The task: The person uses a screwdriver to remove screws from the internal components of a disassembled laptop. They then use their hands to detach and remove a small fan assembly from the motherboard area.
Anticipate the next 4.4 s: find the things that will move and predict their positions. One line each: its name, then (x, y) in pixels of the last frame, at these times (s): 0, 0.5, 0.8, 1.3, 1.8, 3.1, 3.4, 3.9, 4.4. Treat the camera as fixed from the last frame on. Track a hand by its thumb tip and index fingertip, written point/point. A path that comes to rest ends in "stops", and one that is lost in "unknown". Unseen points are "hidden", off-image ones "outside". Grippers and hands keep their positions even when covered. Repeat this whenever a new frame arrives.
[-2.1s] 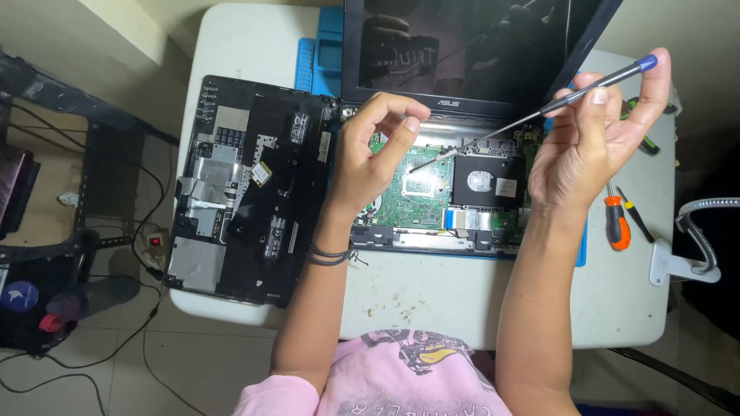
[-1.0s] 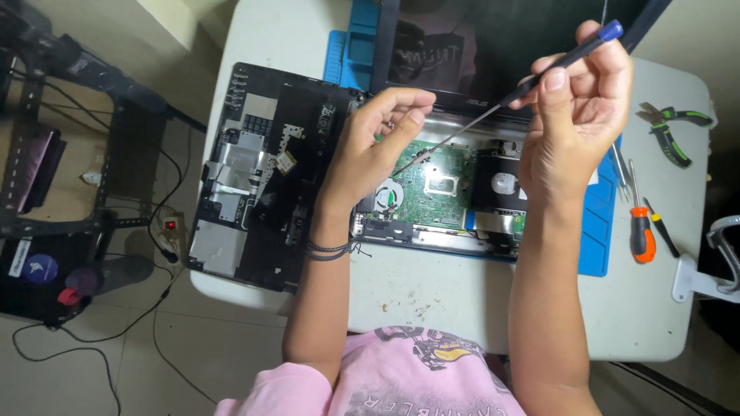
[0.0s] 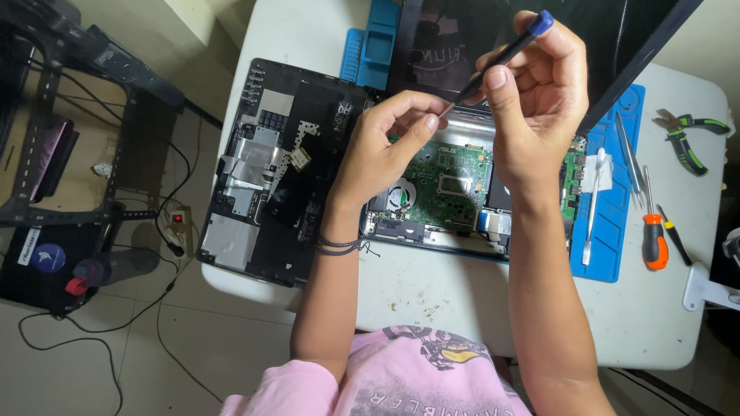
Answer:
long black screwdriver with blue cap: (458, 99) (433, 92) (421, 88) (413, 95) (426, 77) (418, 83) (416, 78) stops
left hand: (435, 118)/(449, 110) (427, 104)/(450, 91) (421, 111)/(422, 104) (410, 112)/(419, 90) (415, 110)/(424, 80) (407, 95)/(424, 71) (407, 92)/(421, 69) (413, 92)/(422, 68) (420, 94)/(415, 73)
right hand: (491, 70)/(525, 27) (450, 71)/(456, 22) (419, 69)/(449, 7) (417, 89)/(408, 43) (421, 79)/(420, 14) (441, 50)/(432, 7) (428, 49)/(434, 15) (441, 43)/(425, 2) (417, 63)/(426, 27)

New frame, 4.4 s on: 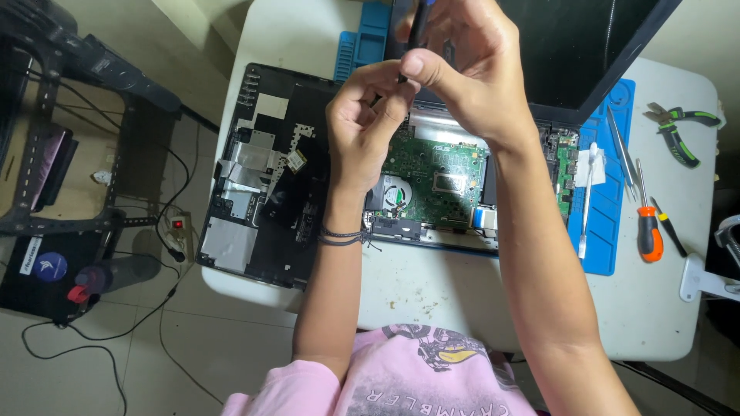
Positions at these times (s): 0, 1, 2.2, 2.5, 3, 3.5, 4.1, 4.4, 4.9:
long black screwdriver with blue cap: (405, 72) (484, 71) (574, 84) (561, 82) (554, 82) (525, 105) (495, 115) (463, 108) (455, 112)
left hand: (411, 91)/(405, 70) (401, 98)/(417, 77) (461, 125)/(466, 125) (463, 124)/(465, 120) (457, 131)/(458, 119) (453, 124)/(461, 123) (463, 121)/(483, 115) (450, 117)/(471, 119) (464, 125)/(457, 103)
right hand: (405, 60)/(413, 25) (537, 20)/outside (657, 55)/(721, 26) (632, 52)/(709, 16) (621, 50)/(698, 10) (570, 79)/(626, 23) (536, 94)/(571, 39) (463, 105)/(485, 50) (474, 102)/(480, 32)

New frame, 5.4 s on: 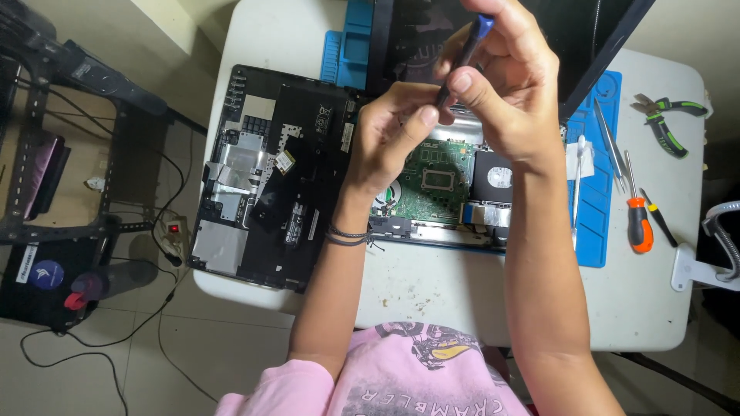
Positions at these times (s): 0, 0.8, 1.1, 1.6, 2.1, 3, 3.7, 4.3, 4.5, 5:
long black screwdriver with blue cap: (441, 102) (448, 95) (462, 92) (603, 93) (579, 97) (528, 105) (434, 138) (425, 145) (417, 150) (396, 153)
left hand: (433, 115)/(447, 97) (434, 103)/(454, 81) (425, 102)/(445, 83) (443, 150)/(460, 143) (452, 128)/(455, 125) (420, 107)/(434, 102) (421, 146)/(429, 152) (416, 148)/(424, 157) (410, 154)/(422, 157) (392, 163)/(409, 172)
right hand: (453, 77)/(467, 4) (467, 68)/outside (497, 58)/outside (673, 64)/outside (649, 68)/(714, 37) (575, 68)/(648, 17) (460, 114)/(488, 62) (451, 123)/(474, 79) (443, 128)/(462, 87) (396, 149)/(405, 111)

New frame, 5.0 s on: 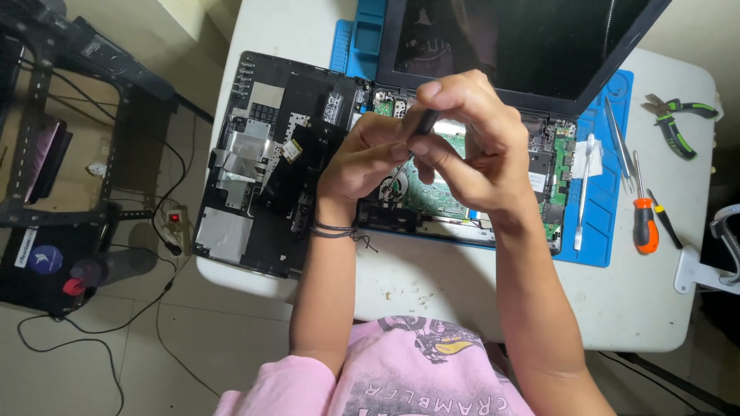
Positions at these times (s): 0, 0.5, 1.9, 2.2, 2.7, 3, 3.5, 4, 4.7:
long black screwdriver with blue cap: (413, 141) (416, 127) (422, 119) (423, 120) (443, 113) (549, 97) (609, 108) (588, 105) (643, 88)
left hand: (408, 152)/(424, 162) (410, 149)/(417, 137) (416, 124)/(430, 115) (414, 122)/(431, 114) (407, 113)/(423, 115) (419, 118)/(430, 119) (471, 149)/(474, 144) (476, 142)/(478, 136) (425, 144)/(437, 143)
right hand: (413, 137)/(427, 97) (416, 124)/(424, 62) (435, 97)/(437, 17) (435, 95)/(441, 19) (450, 85)/(478, 11) (607, 50)/(677, 9) (683, 80)/(732, 62) (650, 70)/(705, 47) (647, 56)/outside

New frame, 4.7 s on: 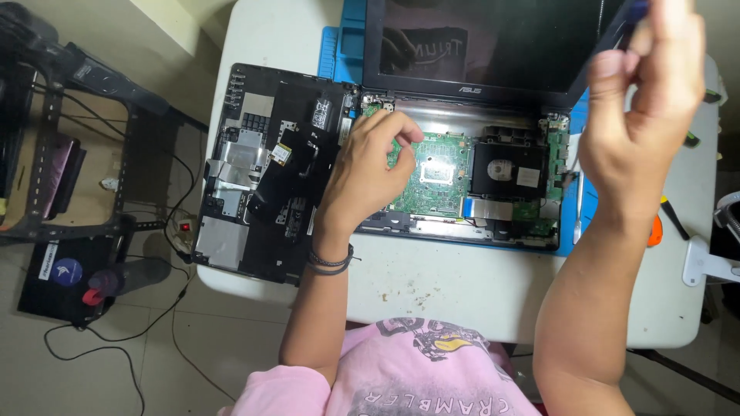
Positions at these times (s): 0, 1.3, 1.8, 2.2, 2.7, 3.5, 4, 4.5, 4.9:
long black screwdriver with blue cap: (595, 83) (423, 171) stops
left hand: (405, 148)/(417, 146) (297, 122)/(358, 116) (316, 124)/(383, 122) (394, 135)/(399, 117) (374, 137)/(395, 128) (377, 176)/(391, 155) (375, 171)/(385, 157) (380, 172)/(387, 159) (382, 168)/(388, 158)
right hand: (611, 49)/outside (364, 181)/(362, 182) (361, 178)/(365, 179) (391, 160)/(394, 160) (384, 161)/(385, 156) (390, 205)/(391, 198) (388, 206)/(390, 201) (387, 202)/(391, 202) (391, 199)/(393, 201)

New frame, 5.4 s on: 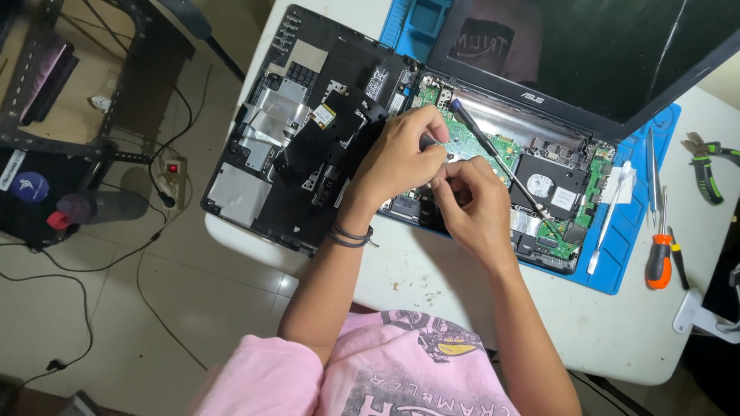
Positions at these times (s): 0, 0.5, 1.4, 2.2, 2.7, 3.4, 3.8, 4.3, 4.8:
small laptop cooling fan: (435, 151) (428, 142) (427, 123) (359, 114) (345, 114) (336, 117) (343, 119) (329, 111) (331, 113)
left hand: (437, 149)/(442, 143) (422, 137)/(435, 118) (410, 128)/(422, 96) (362, 135)/(357, 106) (356, 136)/(340, 107) (376, 144)/(349, 102) (365, 145)/(347, 99) (351, 141)/(336, 99) (352, 143)/(339, 102)
right hand: (437, 181)/(438, 180) (439, 149)/(448, 137) (439, 124)/(436, 107) (368, 119)/(369, 105) (370, 116)/(347, 102) (526, 162)/(525, 145) (418, 147)/(406, 126) (361, 124)/(345, 105) (362, 129)/(348, 106)

